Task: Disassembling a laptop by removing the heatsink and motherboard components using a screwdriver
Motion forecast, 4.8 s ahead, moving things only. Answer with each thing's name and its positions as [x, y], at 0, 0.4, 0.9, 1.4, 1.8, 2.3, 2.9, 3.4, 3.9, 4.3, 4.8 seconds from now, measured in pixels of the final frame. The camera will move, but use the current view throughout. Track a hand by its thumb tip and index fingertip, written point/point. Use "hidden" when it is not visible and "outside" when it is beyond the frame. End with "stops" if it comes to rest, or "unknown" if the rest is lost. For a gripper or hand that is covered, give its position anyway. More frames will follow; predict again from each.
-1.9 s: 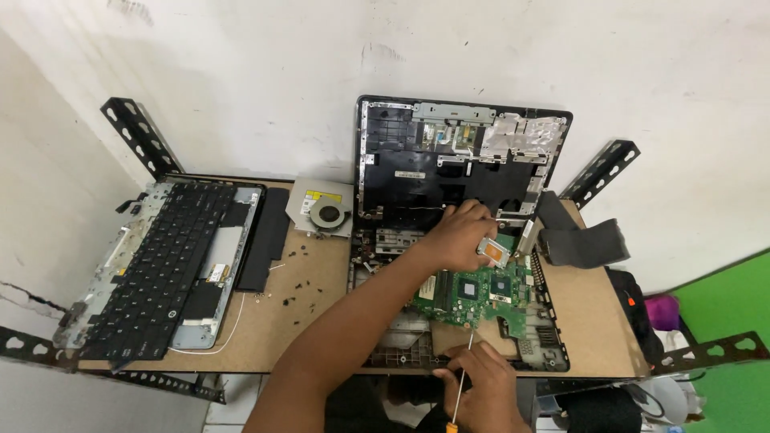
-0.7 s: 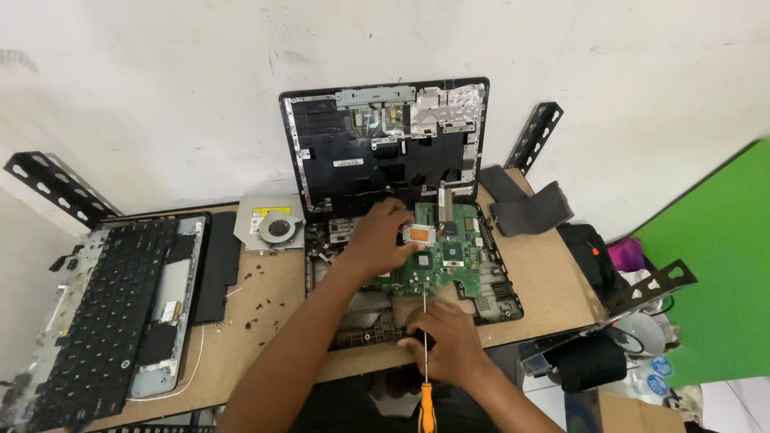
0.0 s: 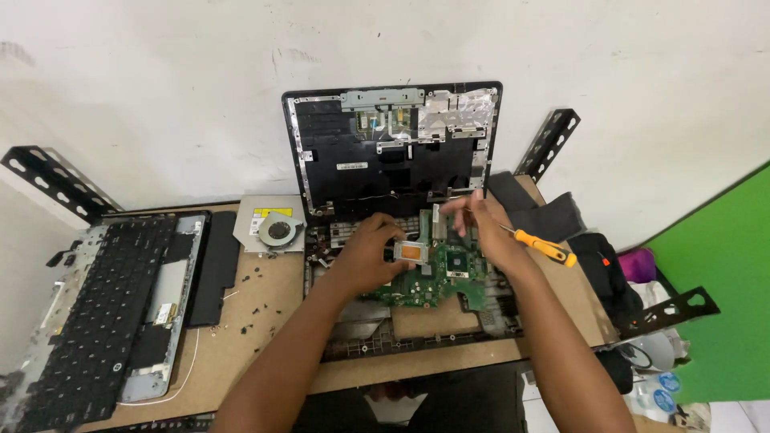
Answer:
left hand: [411, 264]/[404, 241] [412, 265]/[406, 239] [416, 260]/[414, 219] [417, 260]/[407, 210] [409, 266]/[405, 208] [406, 259]/[403, 208] [409, 254]/[407, 210] [409, 260]/[407, 212] [410, 261]/[409, 218] stops
right hand: [481, 189]/[447, 209] [465, 206]/[468, 206] [459, 210]/[461, 215] [461, 213]/[464, 213] [472, 202]/[473, 202] [479, 203]/[481, 202] [468, 214]/[470, 204] [462, 215]/[463, 208] [466, 205]/[463, 213] [473, 203]/[467, 218] [480, 198]/[466, 226]

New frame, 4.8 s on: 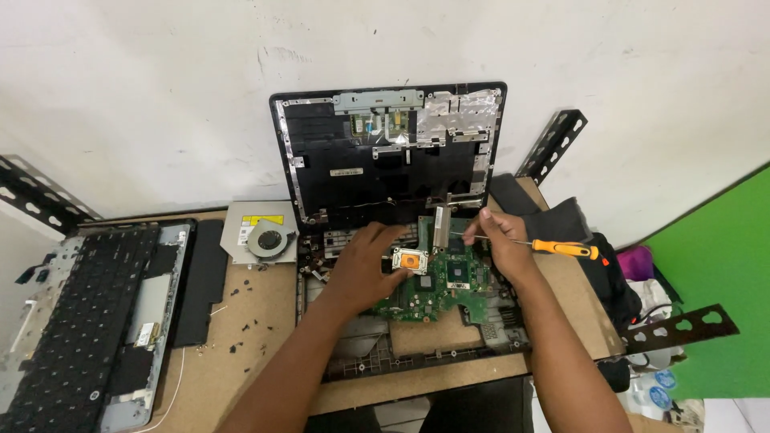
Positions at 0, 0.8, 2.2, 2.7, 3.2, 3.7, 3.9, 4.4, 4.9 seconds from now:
copper heatsink with heat pipe: [421, 249] [421, 249] [420, 246] [402, 238] [401, 232] [400, 227] stops
left hand: [405, 273]/[407, 231] [406, 274]/[407, 230] [404, 254]/[406, 240] [370, 238]/[391, 237] [368, 232]/[391, 258] [370, 233]/[393, 258] [377, 241]/[391, 265] [380, 251]/[388, 266] [383, 260]/[386, 265]
right hand: [482, 206]/[467, 235] [490, 200]/[471, 228] [500, 203]/[473, 225] [479, 220]/[475, 241] [481, 220]/[470, 251] [485, 216]/[467, 245] stops

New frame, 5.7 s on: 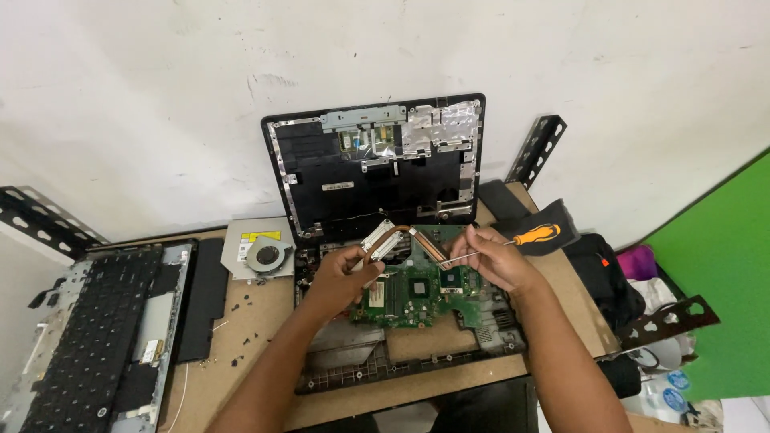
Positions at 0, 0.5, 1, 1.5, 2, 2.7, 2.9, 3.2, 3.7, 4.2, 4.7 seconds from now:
left hand: [378, 265]/[378, 271] [380, 266]/[377, 271] [377, 266]/[376, 272] [376, 265]/[376, 270] [373, 254]/[372, 269] [377, 257]/[377, 270] [378, 256]/[377, 272] [366, 243]/[380, 266] stops

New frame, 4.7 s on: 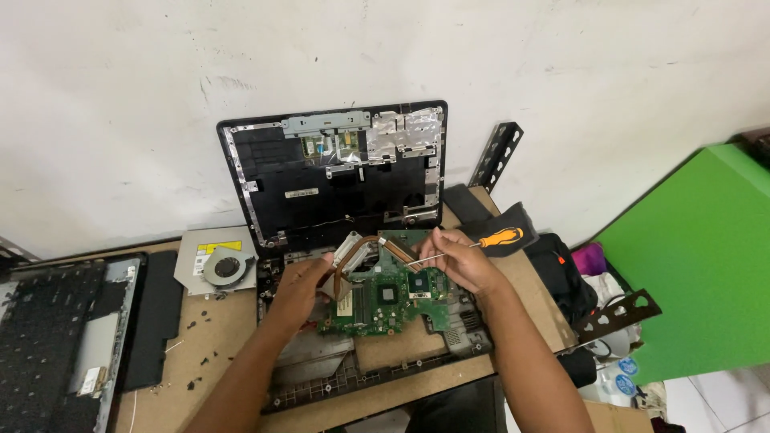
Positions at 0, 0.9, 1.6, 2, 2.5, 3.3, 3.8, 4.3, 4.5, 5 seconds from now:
left hand: [327, 254]/[343, 275] [328, 253]/[344, 272] [327, 253]/[345, 275] [330, 250]/[345, 271] [326, 257]/[343, 269] [330, 265]/[340, 272] [332, 271]/[344, 269] stops
right hand: [435, 225]/[420, 256] [435, 225]/[420, 254] [435, 227]/[420, 253] [435, 227]/[420, 255] [434, 226]/[420, 253] [435, 228]/[418, 252] [440, 227]/[423, 252] [443, 224]/[423, 247] [444, 224]/[424, 243] [445, 223]/[424, 238]

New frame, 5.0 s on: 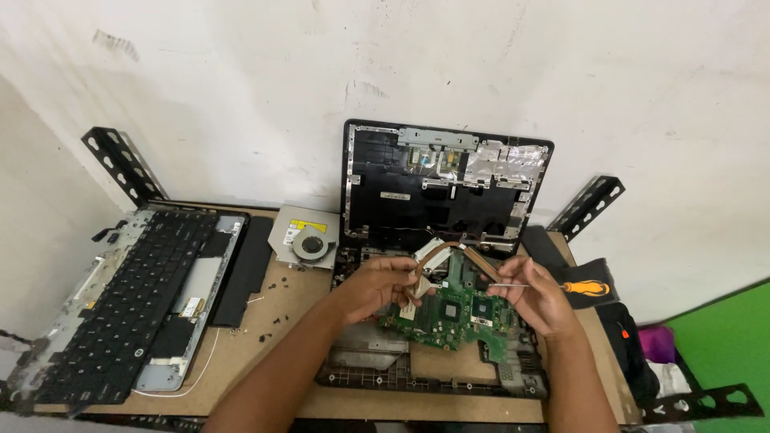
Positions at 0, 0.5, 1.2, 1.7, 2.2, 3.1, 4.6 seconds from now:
copper heatsink with heat pipe: [442, 247] [440, 236] [431, 248] [425, 257] [429, 259] [422, 257] [433, 264]
orange-handled screwdriver: [550, 286] [558, 283] [573, 274] [552, 264] [547, 263] stops
left hand: [417, 278]/[423, 270] [417, 271]/[424, 264] [398, 261]/[406, 258] [396, 256]/[406, 264] [400, 259]/[408, 266] [396, 260]/[402, 266] [408, 261]/[399, 278]
right hand: [531, 258]/[505, 268] [534, 256]/[506, 250] [528, 260]/[528, 246] [546, 246]/[528, 245] [541, 245]/[520, 248] [540, 245]/[517, 250] [546, 244]/[514, 253]

